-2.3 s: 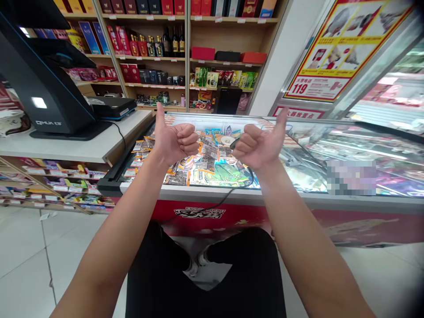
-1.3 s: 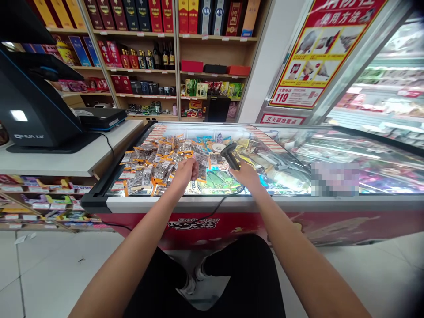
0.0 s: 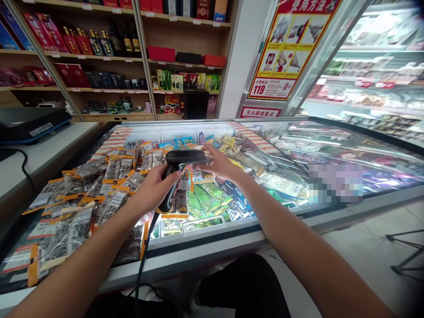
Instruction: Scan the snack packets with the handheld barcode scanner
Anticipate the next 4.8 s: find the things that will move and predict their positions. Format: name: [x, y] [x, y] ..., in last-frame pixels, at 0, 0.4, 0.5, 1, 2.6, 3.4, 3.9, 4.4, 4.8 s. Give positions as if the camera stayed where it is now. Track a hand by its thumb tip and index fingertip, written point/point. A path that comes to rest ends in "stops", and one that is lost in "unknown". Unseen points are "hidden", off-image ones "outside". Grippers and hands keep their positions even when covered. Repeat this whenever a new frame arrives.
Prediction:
black and yellow barcode scanner: [175, 172] [170, 173] [170, 173] [151, 158] [164, 169] [161, 167] [161, 167] [169, 174] [168, 175]
clear snack packet with orange ends: [204, 161] [205, 154] [205, 154] [229, 151] hidden hidden hidden hidden hidden
clear snack packet with orange ends: hidden hidden hidden [178, 177] [203, 159] hidden hidden hidden hidden
clear snack packet with orange ends: [178, 203] [178, 203] [178, 203] [178, 203] [178, 203] [178, 203] [185, 186] [197, 170] [197, 170]
left hand: [182, 171]/[179, 178] [176, 170]/[173, 175] [176, 169]/[173, 175] [157, 156]/[156, 160] [168, 163]/[167, 174] [166, 161]/[166, 168] [167, 162]/[167, 170] [175, 171]/[171, 179] [175, 172]/[172, 178]
right hand: [197, 167]/[200, 152] [198, 162]/[203, 148] [198, 162]/[202, 148] [223, 158]/[223, 145] [200, 153]/[203, 152] [193, 170]/[196, 166] [188, 183]/[190, 171] [196, 166]/[198, 156] [197, 165]/[197, 155]

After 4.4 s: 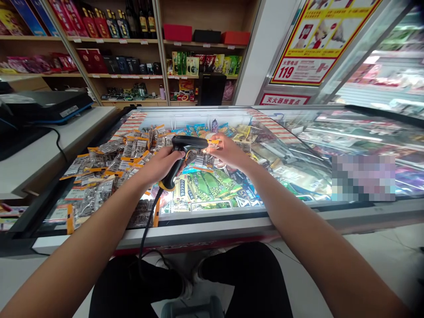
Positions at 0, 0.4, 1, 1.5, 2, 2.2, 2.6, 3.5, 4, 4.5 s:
clear snack packet with orange ends: [208, 154] [208, 155] [209, 154] [211, 153] [211, 152] [211, 152] [211, 153] [229, 152] hidden hidden
clear snack packet with orange ends: hidden hidden hidden hidden hidden hidden hidden [190, 153] [214, 146] hidden
left hand: [186, 153]/[182, 161] [186, 153]/[183, 160] [185, 151]/[183, 159] [185, 152]/[183, 160] [183, 151]/[180, 158] [183, 151]/[180, 158] [184, 152]/[181, 160] [180, 146]/[179, 152] [184, 150]/[181, 157] [182, 148]/[180, 156]
right hand: [207, 150]/[210, 141] [208, 149]/[209, 140] [209, 150]/[212, 142] [210, 149]/[213, 142] [210, 150]/[213, 141] [210, 150]/[214, 141] [211, 150]/[213, 141] [187, 160]/[196, 153] [213, 144]/[215, 138] unknown

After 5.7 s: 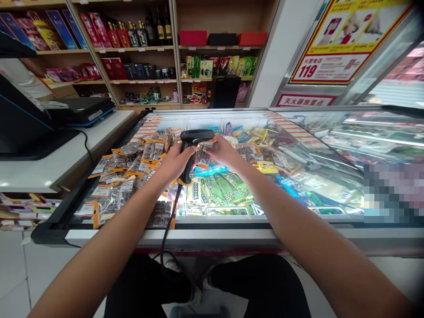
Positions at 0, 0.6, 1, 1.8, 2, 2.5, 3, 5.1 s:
black and yellow barcode scanner: [191, 150] [199, 160] [199, 161] [188, 151] [188, 150] [188, 151] [189, 151] [187, 146]
clear snack packet with orange ends: [205, 154] [223, 138] [225, 137] [250, 141] [254, 142] hidden hidden hidden
left hand: [196, 148]/[195, 154] [205, 159]/[200, 165] [206, 159]/[201, 166] [195, 148]/[193, 152] [193, 147]/[192, 150] [194, 147]/[193, 151] [194, 147]/[192, 152] [191, 148]/[191, 148]
right hand: [203, 149]/[206, 141] [228, 132]/[228, 128] [232, 131]/[228, 128] unknown

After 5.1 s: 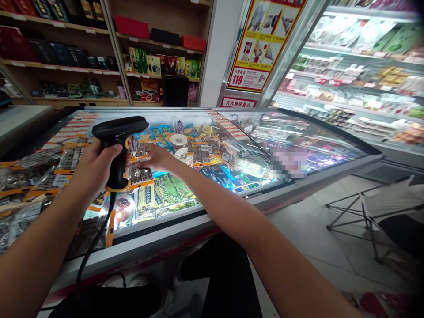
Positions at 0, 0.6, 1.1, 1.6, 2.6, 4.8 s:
black and yellow barcode scanner: [119, 146] [133, 158] [146, 166] [142, 164] [140, 163] [133, 157]
left hand: [124, 148]/[125, 148] [137, 154]/[137, 158] [154, 161]/[151, 172] [149, 158]/[150, 167] [146, 157]/[147, 164] [139, 151]/[137, 161]

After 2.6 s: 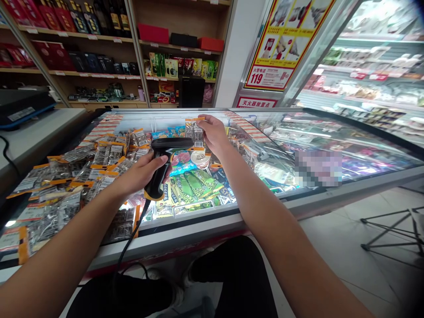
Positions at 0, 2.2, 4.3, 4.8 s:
black and yellow barcode scanner: [163, 162] [156, 156] stops
left hand: [169, 157]/[169, 163] [162, 151]/[159, 160] [162, 153]/[159, 161] [163, 153]/[159, 164]
right hand: [196, 121]/[197, 118] [181, 133]/[181, 138] [179, 130]/[182, 127] [179, 130]/[182, 131]

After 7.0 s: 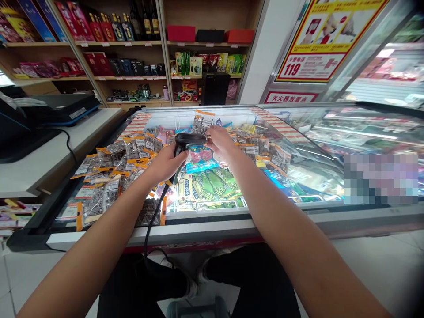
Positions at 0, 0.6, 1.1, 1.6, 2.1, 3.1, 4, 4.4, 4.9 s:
black and yellow barcode scanner: [183, 152] [158, 130] [166, 136] [186, 153] [183, 151] [167, 136] [191, 152] [183, 148] [155, 129]
clear snack packet with orange ends: hidden [179, 156] [186, 148] [206, 131] [212, 135] hidden hidden hidden hidden
clear snack packet with orange ends: hidden hidden hidden hidden hidden [184, 145] [216, 129] [217, 135] hidden
left hand: [188, 151]/[184, 158] [161, 127]/[162, 134] [170, 134]/[171, 139] [191, 152]/[186, 160] [188, 149]/[184, 155] [170, 132]/[170, 138] [194, 159]/[188, 164] [187, 149]/[184, 153] [158, 125]/[158, 132]
right hand: [206, 132]/[208, 131] [184, 148]/[189, 143] [195, 134]/[196, 140] [214, 118]/[213, 122] [217, 120]/[215, 123] [186, 141]/[189, 138] [210, 123]/[220, 120] [209, 131]/[220, 119] [170, 156]/[177, 150]

